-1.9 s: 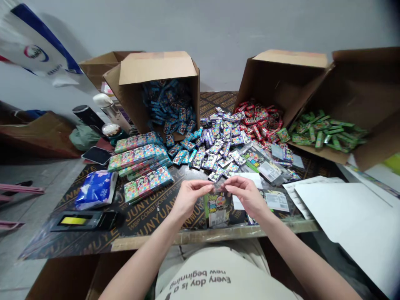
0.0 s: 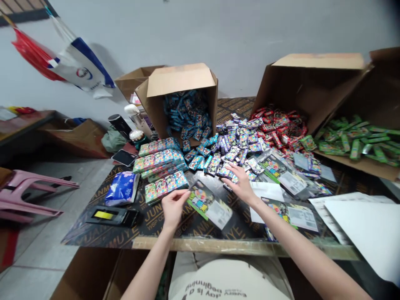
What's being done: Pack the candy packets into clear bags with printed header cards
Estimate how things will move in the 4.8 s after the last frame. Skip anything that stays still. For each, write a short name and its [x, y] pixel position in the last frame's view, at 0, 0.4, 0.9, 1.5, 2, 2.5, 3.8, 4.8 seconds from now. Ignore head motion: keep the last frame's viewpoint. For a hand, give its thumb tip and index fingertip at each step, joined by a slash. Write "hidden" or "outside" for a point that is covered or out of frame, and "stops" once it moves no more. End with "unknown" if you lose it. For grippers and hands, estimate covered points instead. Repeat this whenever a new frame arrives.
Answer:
clear bag with printed header card: [209, 206] [196, 216] [198, 217] [198, 217] [203, 215] [201, 211] [198, 212] [201, 208]
blue candy packet: hidden [203, 163] [214, 194] [222, 227] [236, 202] [228, 211] hidden hidden
purple candy packet: hidden hidden hidden hidden [231, 183] [231, 183] [229, 186] [227, 206]
left hand: [190, 194]/[189, 194] [177, 205]/[176, 205] [213, 196]/[212, 194] [223, 219]/[227, 198] [209, 237]/[212, 198] [206, 225]/[209, 194] [221, 199]/[214, 186] [207, 221]/[209, 191]
right hand: [224, 179]/[225, 167] [202, 171]/[203, 153] [225, 217]/[223, 198] [239, 252]/[223, 204] [237, 216]/[234, 191] [233, 224]/[228, 198] [226, 194]/[231, 175] [230, 221]/[227, 193]

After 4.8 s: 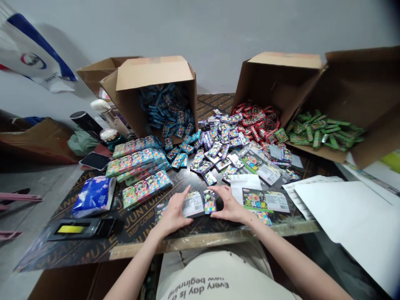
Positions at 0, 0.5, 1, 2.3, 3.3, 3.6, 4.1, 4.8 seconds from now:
clear bag with printed header card: [184, 207] [194, 200] [193, 206] [190, 210] [195, 205] [198, 201] [195, 204] [198, 205]
green candy packet: [281, 135] [281, 135] [281, 135] [281, 135] [281, 135] [281, 135] [281, 135] [255, 145]
left hand: [191, 219]/[192, 188] [199, 209]/[197, 181] [204, 213]/[202, 192] [218, 216]/[216, 209] [201, 217]/[201, 186] [203, 211]/[200, 182] [204, 211]/[204, 192] [210, 203]/[207, 187]
right hand: [213, 215]/[209, 189] [219, 193]/[218, 176] [250, 132]/[253, 135] [220, 196]/[218, 185] [222, 219]/[222, 185] [224, 203]/[226, 180] [278, 143]/[290, 135] [260, 153]/[257, 143]

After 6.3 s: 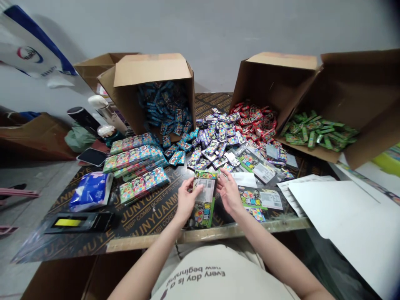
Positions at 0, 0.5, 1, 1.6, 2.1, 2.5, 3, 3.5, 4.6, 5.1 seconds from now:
clear bag with printed header card: [203, 203] [207, 205] [209, 204] [212, 204] [214, 205] [213, 205] [211, 204] [210, 205] [210, 206] [192, 202]
white sticker sheet: [244, 182] [244, 182] [244, 182] [244, 182] [234, 191] [233, 190] [233, 194] [232, 196] [231, 201] [231, 195]
left hand: [202, 188]/[198, 177] [199, 179]/[201, 181] [205, 183]/[204, 183] [206, 187]/[210, 187] [206, 187]/[213, 187] [206, 187]/[212, 187] [205, 186]/[209, 186] [204, 186]/[204, 189] [209, 185]/[206, 188] [198, 207]/[202, 190]
right hand: [222, 177]/[222, 169] [216, 175]/[218, 167] [215, 181]/[214, 178] [235, 171]/[232, 165] [235, 174]/[233, 174] [233, 173]/[233, 173] [235, 174]/[233, 176] [233, 175]/[231, 175] [205, 180]/[209, 178] [226, 178]/[227, 177]

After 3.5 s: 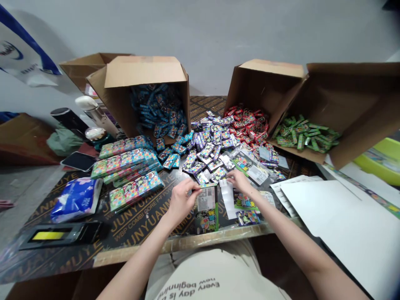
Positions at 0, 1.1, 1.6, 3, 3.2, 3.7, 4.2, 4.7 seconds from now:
clear bag with printed header card: [207, 209] [207, 210] [188, 206] [180, 218] [180, 218] [195, 220] [134, 192] [131, 192]
clear bag with printed header card: [250, 168] [250, 168] [250, 168] [250, 168] [250, 168] [250, 168] [250, 163] [224, 162]
white sticker sheet: [227, 198] [227, 204] [227, 198] [223, 206] stops
left hand: [200, 190]/[200, 192] [205, 189]/[202, 192] [194, 211]/[198, 193] [181, 200]/[181, 197] [185, 197]/[182, 197] [191, 240]/[208, 215] [154, 194]/[142, 175] [183, 184]/[190, 171]
right hand: [228, 177]/[227, 177] [201, 184]/[205, 182] [221, 180]/[222, 179] [179, 194]/[186, 192] [181, 193]/[187, 192] [214, 169]/[217, 161] [253, 161]/[256, 157] [234, 164]/[235, 165]

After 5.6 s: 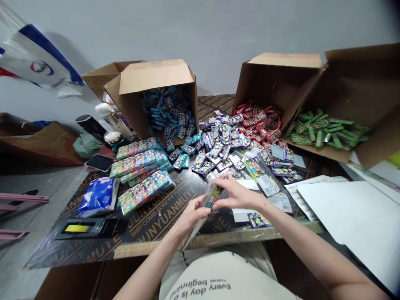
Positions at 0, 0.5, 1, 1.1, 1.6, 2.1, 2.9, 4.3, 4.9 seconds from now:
clear bag with printed header card: [206, 208] [205, 209] [206, 195] [213, 202] [214, 211] [213, 214] [210, 213] [177, 220] [186, 213]
blue candy packet: hidden hidden hidden hidden hidden hidden hidden [198, 209] [212, 200]
left hand: [213, 212]/[218, 199] [205, 202]/[208, 207] [205, 203]/[205, 195] [210, 209]/[210, 200] [206, 193]/[210, 194] [208, 201]/[208, 200] [200, 205]/[201, 207] [200, 199]/[197, 185] [192, 225]/[192, 194]
right hand: [214, 209]/[210, 193] [211, 190]/[210, 191] [211, 199]/[208, 188] [220, 182]/[214, 180] [223, 190]/[222, 188] [222, 197]/[218, 196] [227, 209]/[225, 187] [207, 222]/[200, 192] [217, 211]/[212, 192]

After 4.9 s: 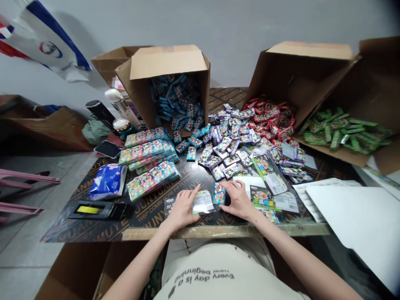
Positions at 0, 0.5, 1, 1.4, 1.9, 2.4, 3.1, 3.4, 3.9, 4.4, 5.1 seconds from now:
clear bag with printed header card: [193, 204] [191, 199] [193, 199] [190, 198] [184, 201] [192, 199] [201, 199] [198, 200] [201, 198] [197, 200] [201, 193]
purple candy packet: hidden hidden [232, 170] [231, 169] [214, 196] [221, 190] hidden hidden hidden hidden hidden
red candy packet: hidden hidden hidden hidden hidden hidden hidden hidden [243, 163] [228, 184] [234, 181]
left hand: [197, 216]/[199, 186] [194, 212]/[194, 180] [197, 210]/[194, 179] [207, 199]/[200, 177] [213, 186]/[203, 173] [198, 210]/[198, 180] [207, 205]/[207, 181] [208, 206]/[207, 185] [220, 190]/[218, 179] [223, 192]/[216, 178] [200, 201]/[201, 175]
right hand: [223, 205]/[220, 186] [221, 210]/[218, 185] [220, 193]/[222, 173] [225, 180]/[233, 158] [220, 212]/[219, 185] [222, 203]/[221, 181] [259, 148]/[263, 141] [267, 136]/[270, 134] [251, 163]/[244, 148] [232, 197]/[234, 170] [234, 199]/[237, 174]

